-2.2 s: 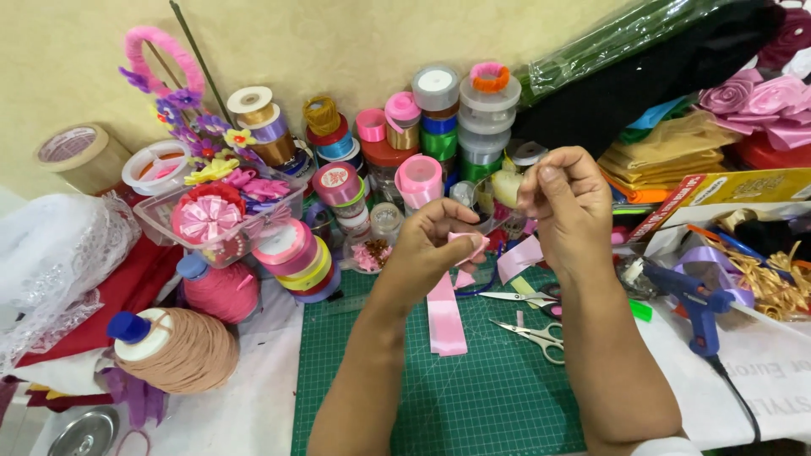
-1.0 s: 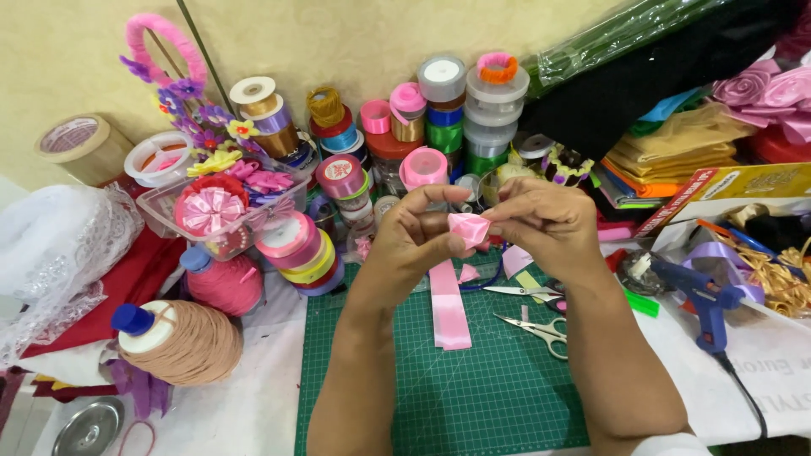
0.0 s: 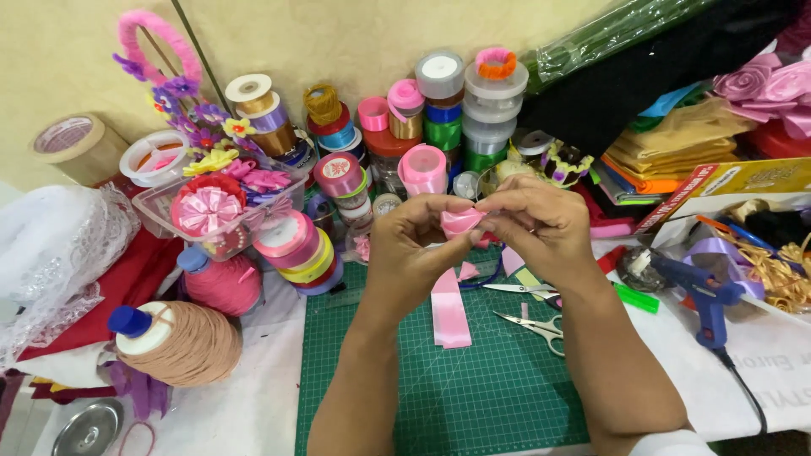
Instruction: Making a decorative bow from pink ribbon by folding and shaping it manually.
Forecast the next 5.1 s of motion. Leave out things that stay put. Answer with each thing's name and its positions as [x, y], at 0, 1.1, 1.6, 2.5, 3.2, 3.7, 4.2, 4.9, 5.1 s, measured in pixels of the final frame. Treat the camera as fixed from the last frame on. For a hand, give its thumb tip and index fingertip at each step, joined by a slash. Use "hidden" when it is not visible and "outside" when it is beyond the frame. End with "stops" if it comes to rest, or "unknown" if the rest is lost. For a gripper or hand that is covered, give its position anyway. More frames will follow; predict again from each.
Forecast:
folded pink ribbon bow: [463, 223] [483, 242] [483, 232] [447, 208] [454, 210] [450, 210] [449, 219] [471, 245] [461, 233]
sewing needle with thread: hidden hidden hidden [471, 201] [480, 203] [476, 205] [476, 207] [486, 205] [489, 205]
left hand: [485, 240]/[474, 205] [502, 248]/[499, 248] [501, 235]/[490, 208] [466, 205]/[434, 172] [477, 209]/[439, 166] [470, 209]/[428, 160] [470, 225]/[430, 164] [488, 259]/[468, 179] [480, 244]/[452, 165]
right hand: [477, 217]/[478, 208] [597, 198]/[581, 181] [581, 221]/[556, 222] [473, 218]/[469, 203] [480, 217]/[479, 206] [475, 211]/[472, 210] [487, 207]/[481, 208] [507, 202]/[490, 205] [503, 226]/[483, 232]

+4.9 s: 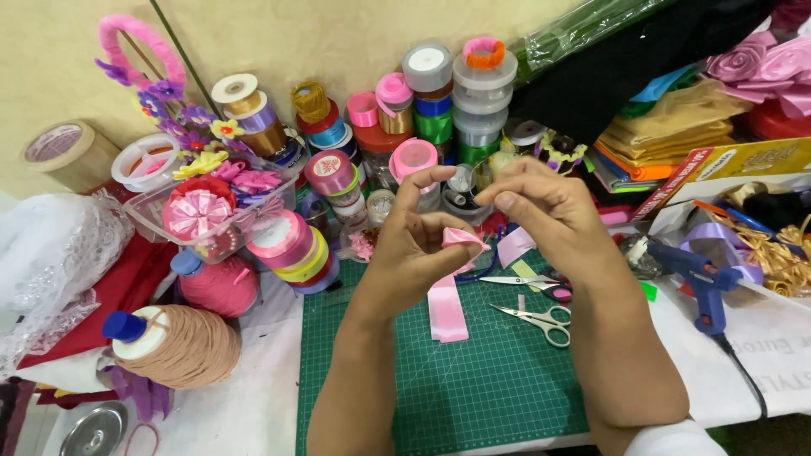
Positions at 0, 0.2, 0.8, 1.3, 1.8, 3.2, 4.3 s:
folded pink ribbon bow: [463, 239] [452, 228] [444, 226] [474, 247] [461, 241] [440, 217] [448, 218]
sewing needle with thread: [477, 199] [480, 199] [489, 197] [484, 204] [478, 211] [462, 214] [467, 213]
left hand: [480, 253]/[457, 173] [472, 238]/[441, 159] [467, 234]/[421, 154] [489, 259]/[468, 172] [474, 256]/[458, 168] [454, 226]/[428, 153] [461, 227]/[433, 161]
right hand: [497, 195]/[480, 198] [494, 219]/[474, 227] [503, 197]/[488, 172] [487, 231]/[484, 238] [481, 199]/[479, 202] [463, 207]/[463, 211] [484, 186]/[482, 183]

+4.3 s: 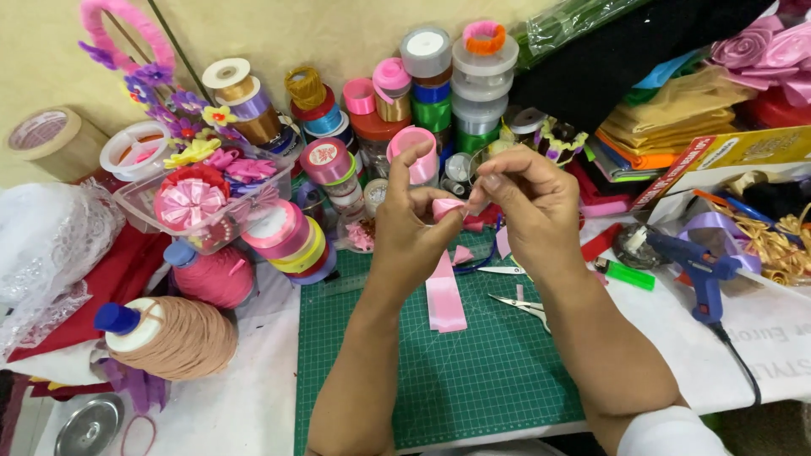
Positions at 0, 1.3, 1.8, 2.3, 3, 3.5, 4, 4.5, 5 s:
folded pink ribbon bow: [447, 206] [432, 185] [437, 187] [447, 193] [446, 194] [451, 193] [453, 194] [476, 214] [466, 217]
sewing needle with thread: [468, 201] [457, 179] [462, 179] [470, 180] [468, 180] [473, 180] [481, 179] [500, 189] [489, 193]
left hand: [461, 216]/[432, 148] [451, 187]/[389, 135] [456, 189]/[390, 137] [469, 192]/[394, 151] [466, 189]/[396, 156] [470, 191]/[403, 156] [477, 197]/[407, 147] [495, 224]/[449, 149] [480, 221]/[447, 150]
right hand: [485, 174]/[483, 171] [460, 192]/[456, 180] [464, 191]/[459, 179] [469, 193]/[468, 184] [469, 197]/[467, 183] [473, 191]/[471, 180] [476, 190]/[483, 163] [504, 164]/[500, 168] [503, 183]/[501, 185]

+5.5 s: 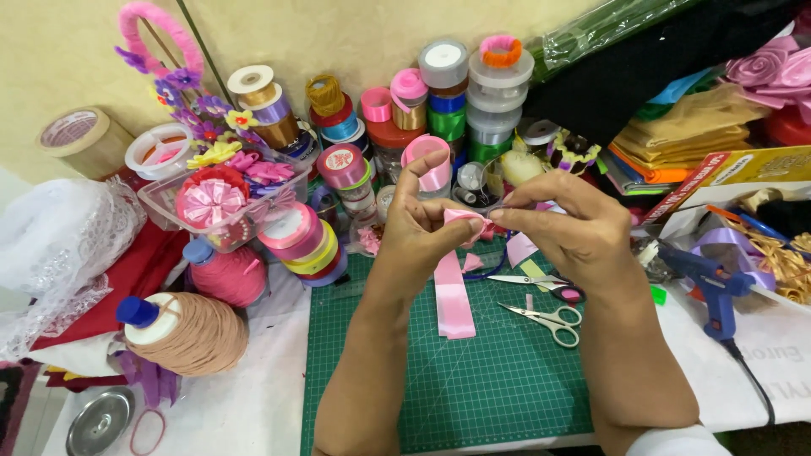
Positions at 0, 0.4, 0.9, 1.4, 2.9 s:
folded pink ribbon bow: [465, 222] [463, 221] [461, 218] [461, 215] [491, 248]
sewing needle with thread: [490, 208] [488, 207] [484, 207] [473, 211] [517, 145]
left hand: [480, 226]/[448, 154] [480, 226]/[445, 154] [484, 225]/[443, 153] [481, 220]/[439, 150] [508, 246]/[515, 228]
right hand: [507, 207]/[495, 222] [502, 205]/[489, 221] [494, 209]/[483, 221] [483, 212]/[481, 210] [524, 168]/[522, 161]

